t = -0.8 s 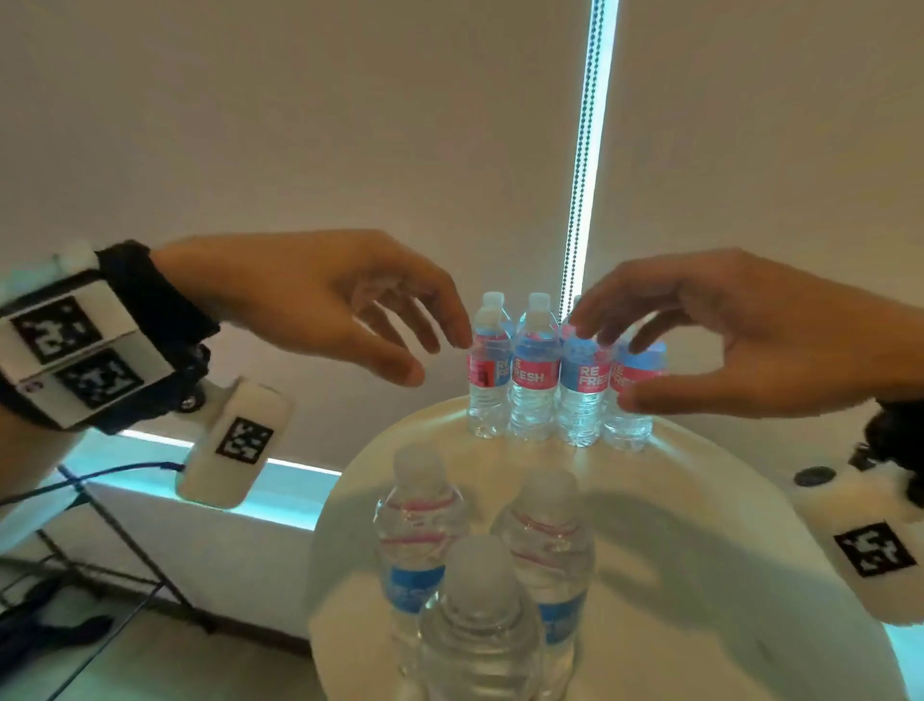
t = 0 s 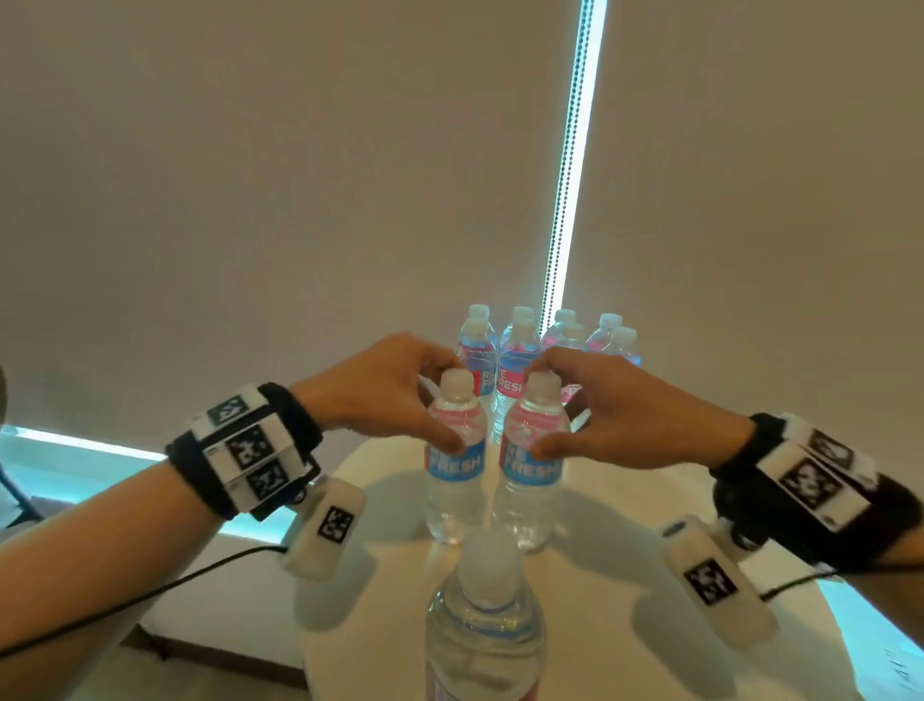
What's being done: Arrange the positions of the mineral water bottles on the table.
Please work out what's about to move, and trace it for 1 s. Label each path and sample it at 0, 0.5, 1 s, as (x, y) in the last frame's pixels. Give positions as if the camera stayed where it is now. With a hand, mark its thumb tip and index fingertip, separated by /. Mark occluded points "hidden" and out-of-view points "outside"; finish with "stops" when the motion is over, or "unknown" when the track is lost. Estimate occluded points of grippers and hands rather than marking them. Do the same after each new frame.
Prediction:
clear water bottle with blue and pink label: (456, 458) (472, 404) (470, 403)
clear water bottle with blue and pink label: (533, 461) (522, 411) (522, 408)
left hand: (463, 448)/(474, 399) (485, 394)/(483, 359) (489, 389)/(477, 346)
right hand: (531, 451)/(522, 393) (513, 395)/(517, 347) (510, 398)/(524, 341)

